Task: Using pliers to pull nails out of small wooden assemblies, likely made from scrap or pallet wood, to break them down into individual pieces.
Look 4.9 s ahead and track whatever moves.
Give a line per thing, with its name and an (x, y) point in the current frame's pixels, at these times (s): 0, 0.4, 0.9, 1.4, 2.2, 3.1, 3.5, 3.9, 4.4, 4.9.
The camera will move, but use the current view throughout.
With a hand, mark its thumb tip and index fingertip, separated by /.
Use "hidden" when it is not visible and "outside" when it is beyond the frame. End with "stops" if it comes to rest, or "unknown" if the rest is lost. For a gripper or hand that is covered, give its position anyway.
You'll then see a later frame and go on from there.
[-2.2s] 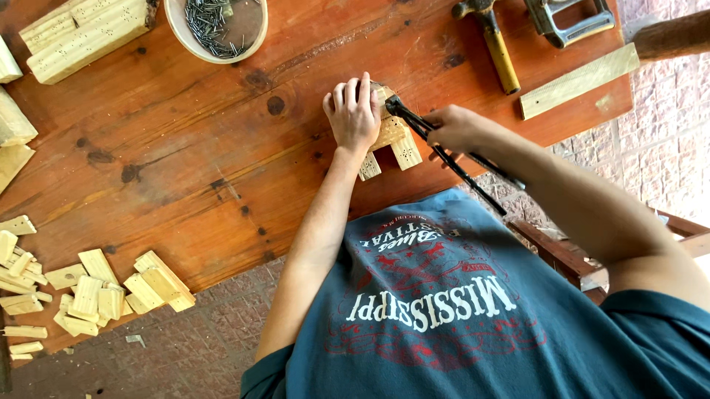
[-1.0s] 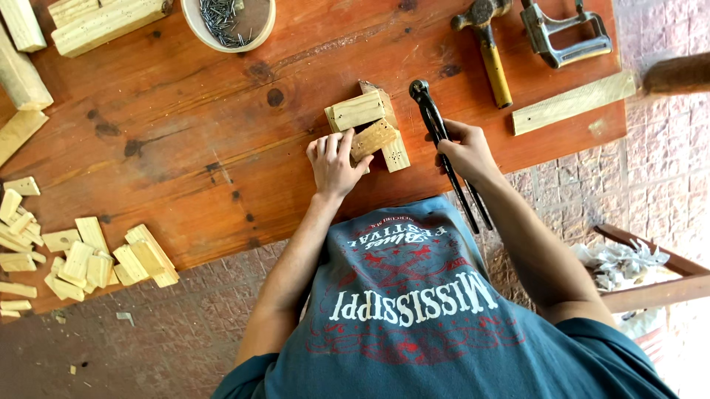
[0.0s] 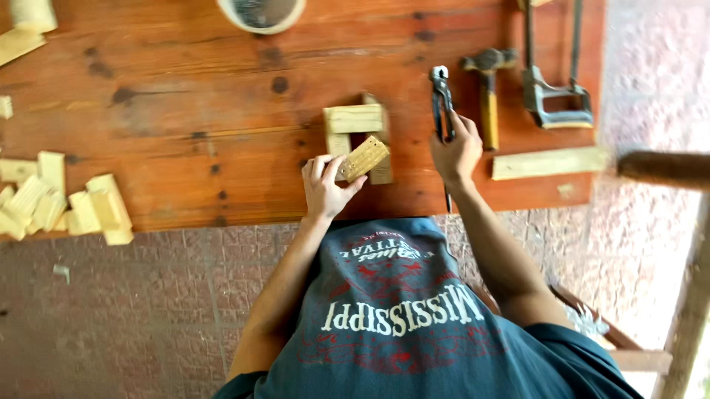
tan wooden slat with nail holes: (363, 158) (399, 152) (380, 154) (292, 177) (99, 218) (91, 215) stops
left hand: (370, 178)/(349, 158) (404, 172)/(386, 150) (379, 177)/(365, 152) (290, 201)/(266, 189) (96, 235)/(62, 241) (61, 235)/(33, 237) (138, 199)/(123, 185) (273, 190)/(269, 179) (383, 124)/(373, 107) (370, 114)/(371, 102)
right hand: (435, 133)/(447, 109) (435, 131)/(451, 111) (400, 168)/(402, 135) (306, 178)/(296, 153) (116, 209)/(99, 196) (97, 204)/(84, 189) (206, 181)/(204, 168) (328, 177)/(325, 165) (440, 153)/(443, 146) (446, 137)/(460, 126)

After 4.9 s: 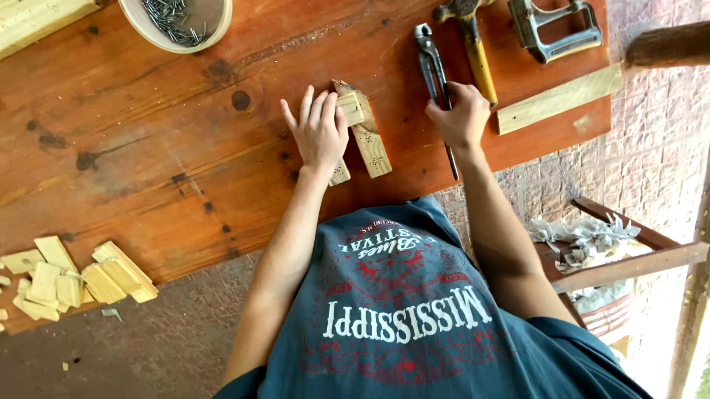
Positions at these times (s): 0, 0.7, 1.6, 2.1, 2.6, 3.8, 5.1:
black long-handled pincers: (438, 94) (401, 173) (417, 151) (422, 153) (400, 135) (430, 156) (414, 187)
small metal nail: hidden hidden hidden hidden hidden (359, 117) (361, 139)
left hand: (340, 109)/(337, 95) (335, 98)/(333, 83) (341, 100)/(339, 82) (337, 102)/(337, 81) (334, 104)/(339, 84) (334, 102)/(340, 85) (354, 149)/(363, 137)
right hand: (430, 105)/(442, 89) (389, 171)/(383, 163) (394, 132)/(393, 136) (403, 139)/(399, 134) (373, 125)/(380, 146) (406, 150)/(407, 156) (402, 187)/(403, 191)

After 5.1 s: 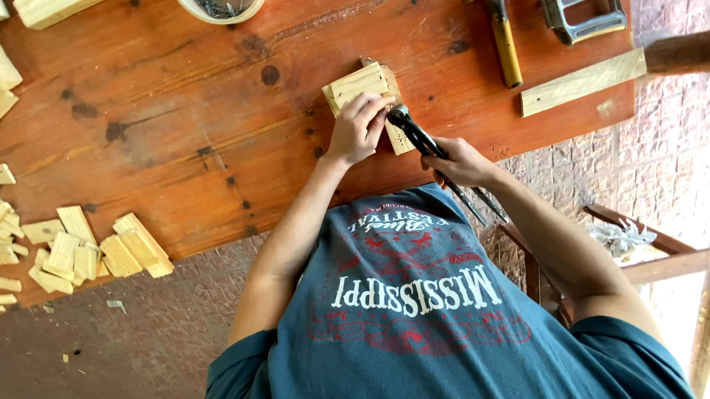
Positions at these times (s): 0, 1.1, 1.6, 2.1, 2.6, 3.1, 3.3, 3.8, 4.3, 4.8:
black long-handled pincers: (439, 158) (454, 74) (450, 94) (414, 132) (398, 120) (405, 113) (388, 99) (424, 155) (442, 158) (450, 168)
small metal nail: (389, 106) (330, 109) (217, 26) hidden hidden hidden hidden hidden hidden hidden
small metal nail: hidden (330, 96) (330, 96) (330, 96) (341, 96) (350, 97) (353, 97) (373, 110) (391, 111) (395, 113)
left hand: (384, 113)/(393, 101) (332, 109)/(336, 110) (220, 27)/(225, 26) (330, 103)/(319, 77) (346, 108)/(332, 79) (346, 104)/(331, 79) (345, 105)/(331, 79) (367, 106)/(371, 100) (379, 99)/(392, 96) (381, 94)/(409, 99)
right hand: (427, 158)/(427, 162) (443, 80)/(453, 46) (440, 85)/(440, 68) (403, 131)/(391, 127) (382, 113)/(378, 124) (384, 105)/(392, 120) (402, 105)/(399, 105) (414, 154)/(407, 150) (434, 158)/(429, 156) (444, 169)/(432, 160)

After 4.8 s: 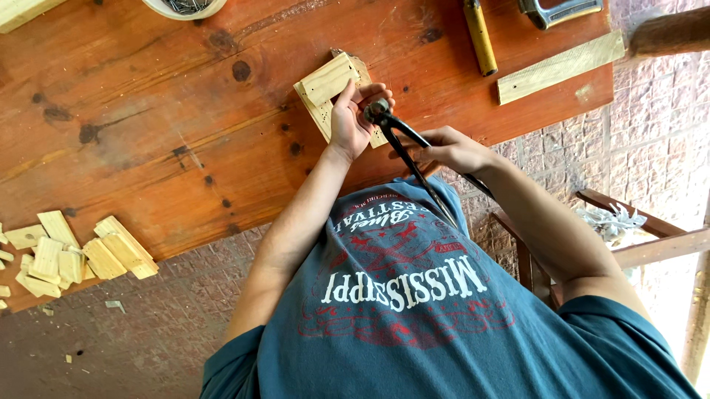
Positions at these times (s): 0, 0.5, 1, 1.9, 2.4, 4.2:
black long-handled pincers: (422, 155) (425, 151) (428, 152) (427, 149) (438, 74) (434, 51)
left hand: (350, 81)/(379, 85) (359, 83)/(383, 86) (364, 88)/(379, 93) (367, 93)/(369, 85) (357, 95)/(359, 86) (305, 106)/(287, 80)
right hand: (416, 157)/(404, 148) (422, 148)/(404, 141) (427, 147)/(409, 141) (422, 144)/(407, 141) (430, 71)/(429, 41) (304, 73)/(293, 47)

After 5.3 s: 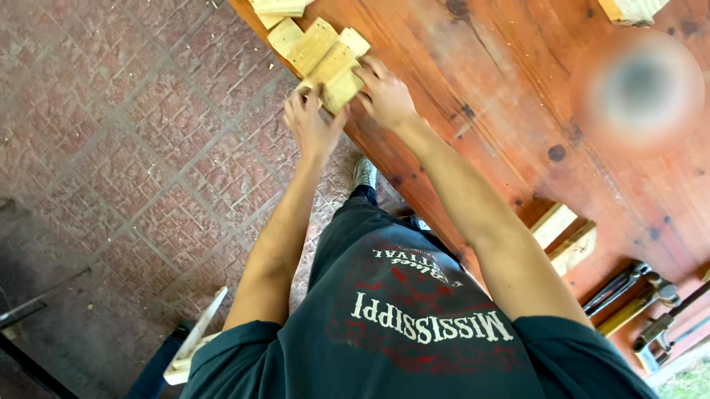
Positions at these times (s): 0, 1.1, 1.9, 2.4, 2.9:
pale wooden block: (550, 227) (551, 246) (583, 242) (686, 188) outside
wooden block with pointed broken end: (572, 248) (559, 261) (563, 255) (659, 200) outside
left hand: (349, 109)/(324, 87) (557, 243)/(534, 221) (526, 243)/(581, 223) (620, 186)/(685, 170) (686, 133)/outside
right hand: (358, 97)/(355, 72) (567, 264)/(563, 263) (544, 272)/(591, 237) (631, 222)/(687, 187) (695, 166)/outside

